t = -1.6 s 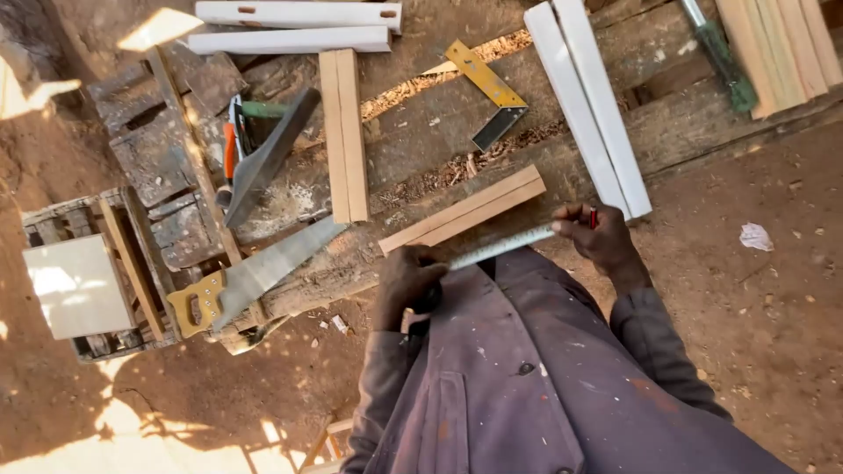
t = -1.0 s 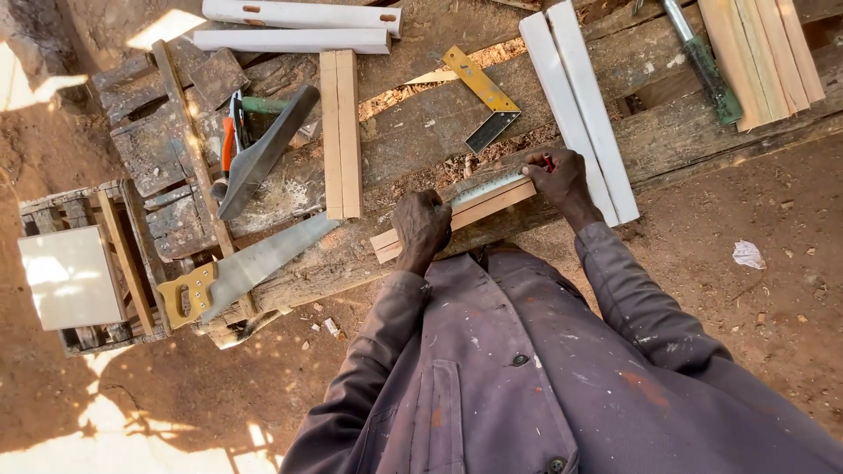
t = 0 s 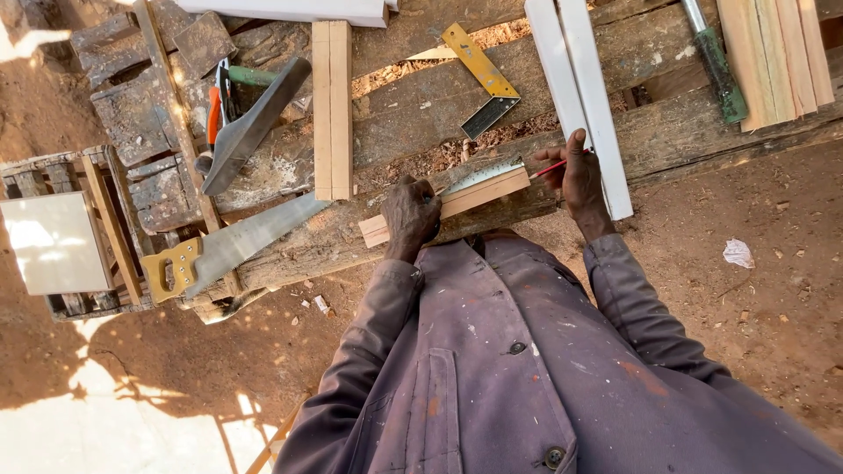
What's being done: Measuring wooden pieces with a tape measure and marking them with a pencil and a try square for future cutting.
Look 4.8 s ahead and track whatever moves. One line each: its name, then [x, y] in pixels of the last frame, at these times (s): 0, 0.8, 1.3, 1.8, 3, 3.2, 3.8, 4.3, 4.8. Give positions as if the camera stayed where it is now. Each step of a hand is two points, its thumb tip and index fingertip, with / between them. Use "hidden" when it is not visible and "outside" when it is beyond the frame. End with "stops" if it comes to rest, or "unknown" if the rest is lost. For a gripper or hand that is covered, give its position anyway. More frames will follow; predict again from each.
black tape measure: [439, 196] [440, 195] [438, 194] [438, 193] [429, 223] [426, 234] [413, 241] [416, 231] [416, 232]
red pencil: [549, 169] [555, 167] [544, 169] [542, 168] [574, 163] [574, 159] [545, 172] [535, 156] [537, 154]
right hand: [585, 134]/[540, 158] [528, 163]/[527, 164] [521, 170]/[517, 165] [520, 170]/[515, 165] [550, 150]/[542, 144] [541, 144]/[541, 139] [518, 170]/[521, 163] [511, 164]/[509, 160] [510, 161]/[513, 157]

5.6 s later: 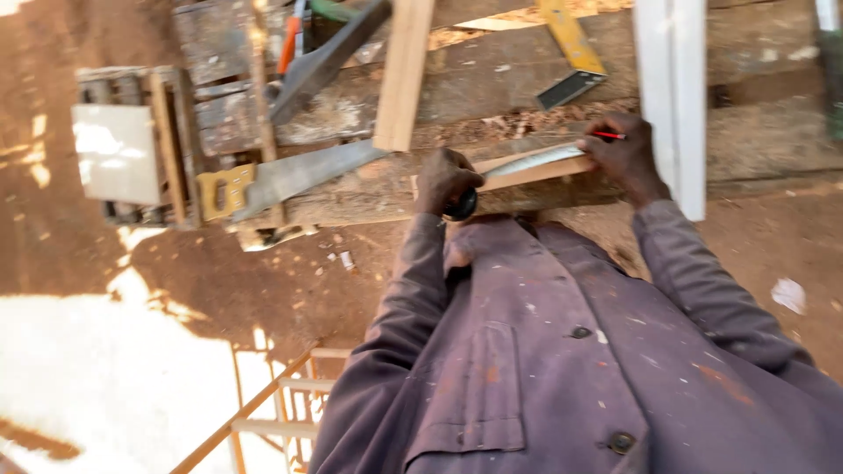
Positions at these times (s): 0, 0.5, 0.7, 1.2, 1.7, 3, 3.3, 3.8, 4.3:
black tape measure: [461, 204] [397, 215] [395, 211] [395, 211] [395, 211] [396, 210] [395, 202] [399, 190] [402, 182]
red pencil: [607, 134] [605, 135] [605, 135] [600, 133] [599, 132] [605, 151] [608, 152] stops
left hand: [480, 182]/[475, 176] [418, 193]/[410, 195] [415, 187]/[408, 191] [415, 188]/[410, 186] [408, 187]/[410, 186] [408, 194]/[407, 192] [408, 188]/[408, 189] [415, 178]/[414, 182] [416, 176]/[415, 183]
right hand: [582, 138]/[589, 128] [572, 139]/[579, 140] [571, 139]/[579, 137] [568, 140]/[575, 135] [567, 139]/[573, 135] [575, 145]/[584, 136] stops

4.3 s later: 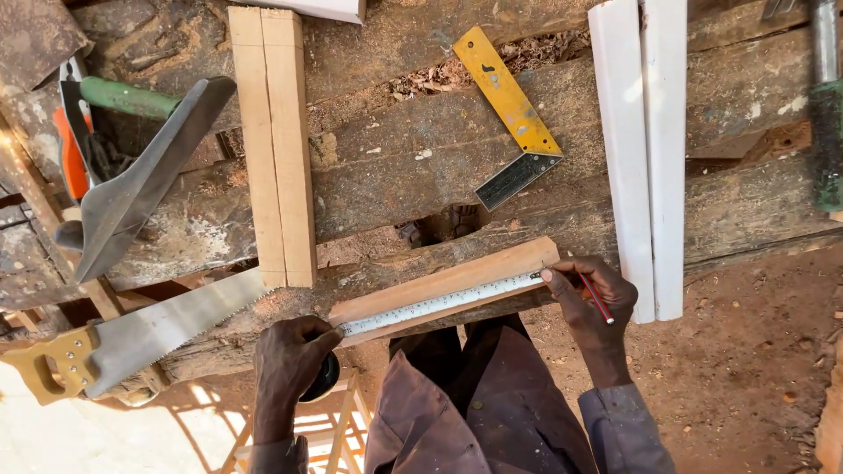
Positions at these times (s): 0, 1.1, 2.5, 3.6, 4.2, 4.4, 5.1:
black tape measure: [319, 377] [321, 375] [337, 350] [334, 353] [336, 350] stops
red pencil: [594, 295] [612, 279] [351, 335] [358, 338] stops
left hand: [336, 332]/[337, 335] [329, 338]/[331, 335] [330, 330]/[330, 319] [329, 346]/[310, 314] [323, 339]/[310, 310] stops
right hand: [546, 272]/[553, 265] [571, 260]/[571, 244] [333, 342]/[324, 342] [338, 349]/[339, 352] stops

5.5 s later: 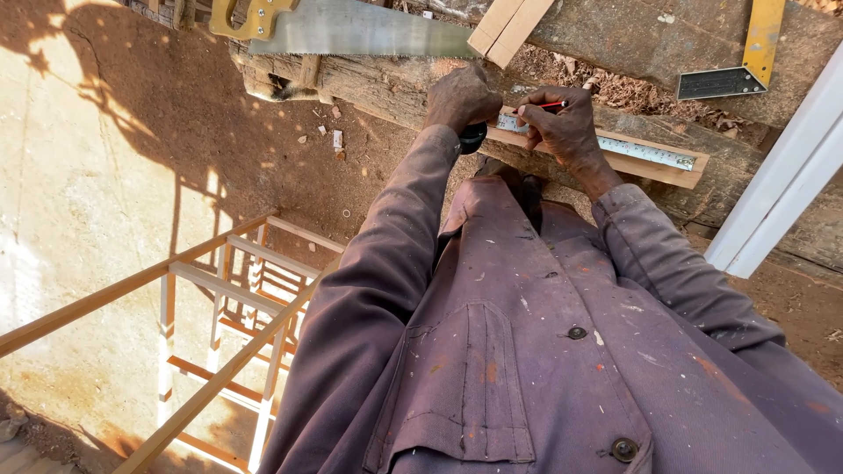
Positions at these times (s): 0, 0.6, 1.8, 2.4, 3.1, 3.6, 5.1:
black tape measure: [472, 137] [467, 137] outside outside stops
red pencil: [544, 107] [571, 97] [695, 249] [752, 271] [787, 262] [805, 258] [806, 242]
left hand: [493, 116]/[483, 86] [489, 102]/[489, 102] outside [501, 68]/[495, 77] [577, 163]/[602, 125] [573, 162]/[597, 119] [585, 167]/[605, 133]
right hand: [520, 105]/[517, 111] [539, 99]/[535, 103] [670, 230]/[668, 225] [811, 245]/[730, 265] outside/[793, 275] [802, 255]/[803, 256] [789, 234]/[779, 256]

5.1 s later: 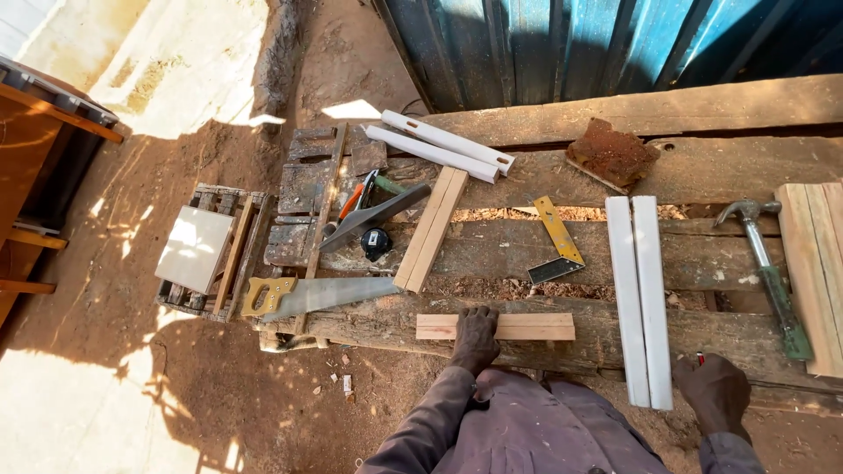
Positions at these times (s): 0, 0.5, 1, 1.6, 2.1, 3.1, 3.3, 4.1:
red pencil: [699, 359] [700, 358] [698, 359] hidden hidden hidden [601, 253] [618, 363]
yellow and black try square: [562, 241] [562, 241] [562, 241] [562, 241] [562, 241] [567, 237] [574, 236] [593, 318]
right hand: [680, 356]/[694, 379] [681, 353]/[693, 376] [679, 356]/[696, 372] [685, 354]/[687, 365] [697, 352]/[694, 362] [572, 265]/[589, 254] [575, 268]/[597, 264] [604, 347]/[607, 338]

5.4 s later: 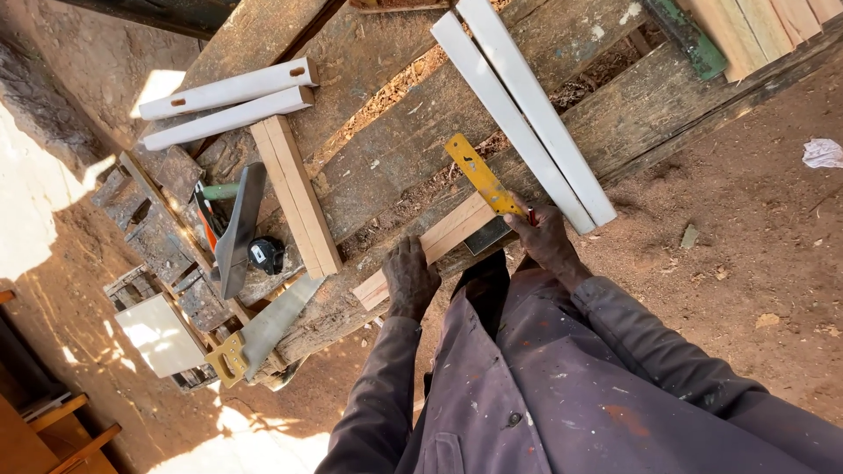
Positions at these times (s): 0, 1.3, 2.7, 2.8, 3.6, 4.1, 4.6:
red pencil: [531, 217] [506, 244] [554, 248] [553, 243] [487, 215] [484, 213] [537, 259]
yellow and black try square: [489, 187] [466, 208] [466, 198] [466, 197] [466, 198] [463, 200] [471, 198]
left hand: [436, 267]/[417, 239] [465, 280]/[436, 228] [478, 262]/[465, 219] [479, 262]/[465, 219] [477, 262]/[465, 220] [478, 267]/[464, 222] [478, 259]/[467, 220]
right hand: [507, 216]/[511, 194] [478, 242]/[482, 237] [554, 207]/[518, 223] [554, 204]/[519, 220] [484, 211]/[472, 207] [488, 216]/[479, 217] [528, 260]/[523, 260]

